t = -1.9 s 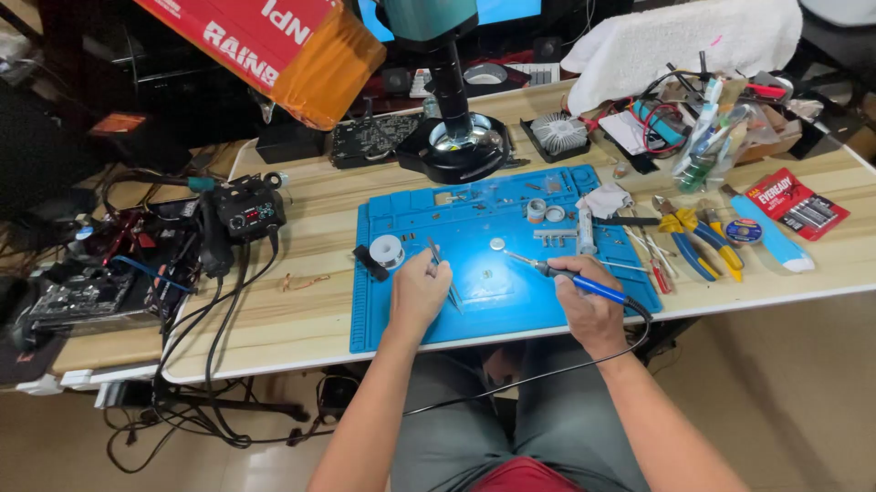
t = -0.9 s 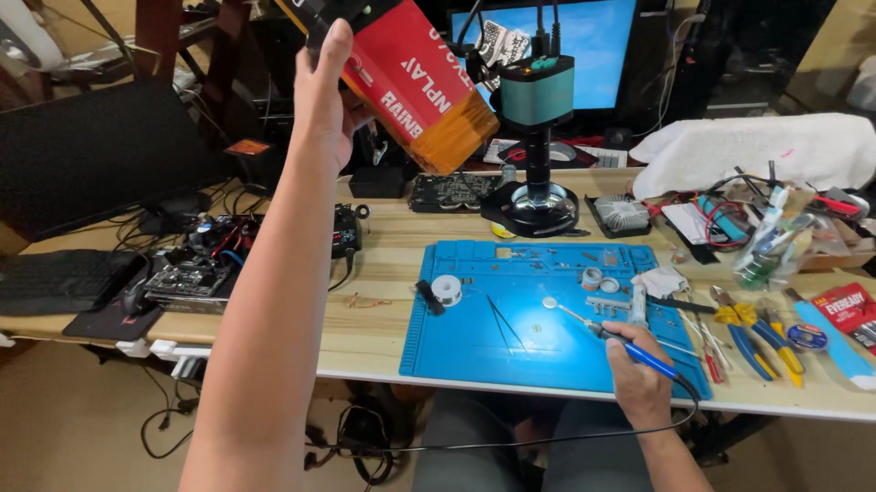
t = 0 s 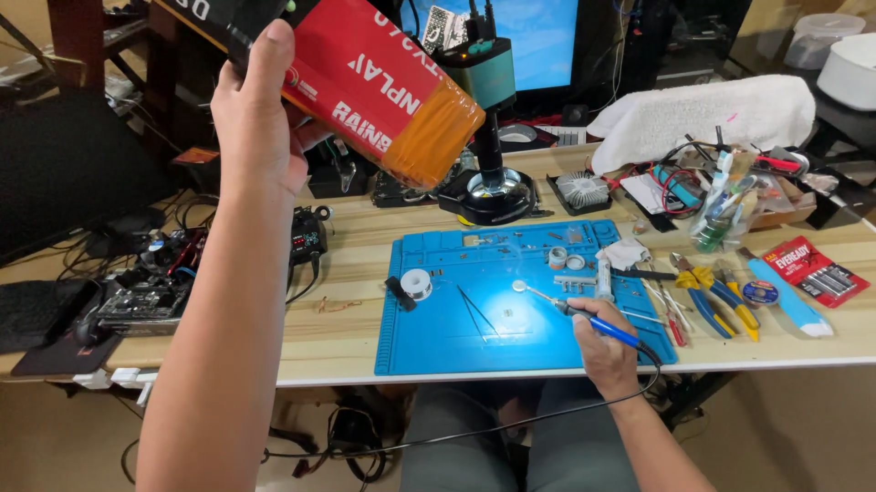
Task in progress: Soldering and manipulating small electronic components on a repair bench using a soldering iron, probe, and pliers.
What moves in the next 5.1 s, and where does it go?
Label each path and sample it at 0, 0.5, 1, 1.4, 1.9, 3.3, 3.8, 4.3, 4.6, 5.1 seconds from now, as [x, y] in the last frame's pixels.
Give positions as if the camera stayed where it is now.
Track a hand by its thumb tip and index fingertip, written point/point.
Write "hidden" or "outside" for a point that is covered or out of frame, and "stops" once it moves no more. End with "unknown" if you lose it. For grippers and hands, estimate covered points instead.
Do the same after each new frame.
black tweezers: [471, 307] [471, 307] [471, 307] [471, 307] [471, 307] [470, 310] [467, 275] [463, 266] [472, 277] [480, 286]
red cardboard hood with orange tape: [372, 89] [364, 100] [364, 95] [364, 98] [390, 155] stops
left hand: [274, 31]/[273, 58] [264, 49]/[266, 69] [254, 44]/[266, 71] [182, 99]/[263, 67] [463, 321]/[456, 324] [470, 316]/[462, 324] [478, 283]/[467, 293] [483, 284]/[464, 270] [488, 280]/[484, 272] [491, 289]/[488, 280]

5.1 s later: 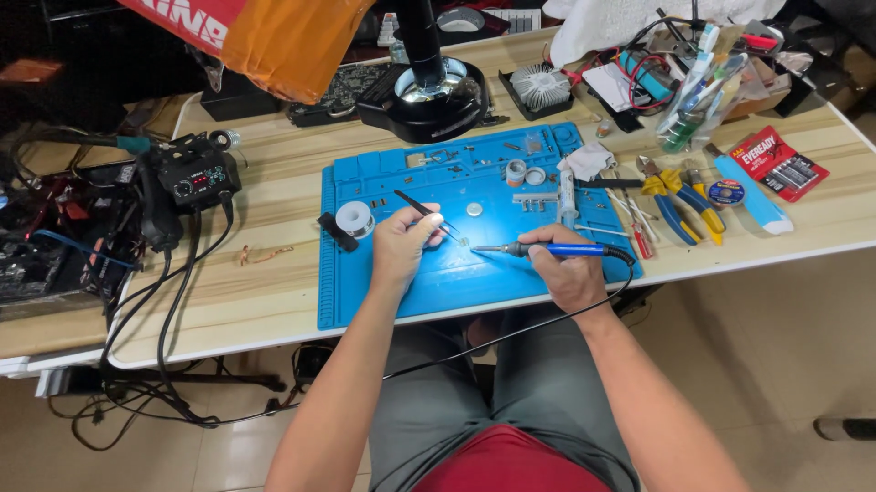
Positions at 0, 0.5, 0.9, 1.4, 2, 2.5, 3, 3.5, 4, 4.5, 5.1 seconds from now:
left hand: [440, 215]/[436, 206] [436, 225]/[433, 214] [444, 221]/[443, 211] [440, 220]/[438, 210] [442, 231]/[440, 222] [450, 229]/[449, 215] [453, 226]/[454, 216] [447, 233]/[447, 227] [442, 235]/[441, 229] [444, 229]/[441, 222] [449, 229]/[448, 224]

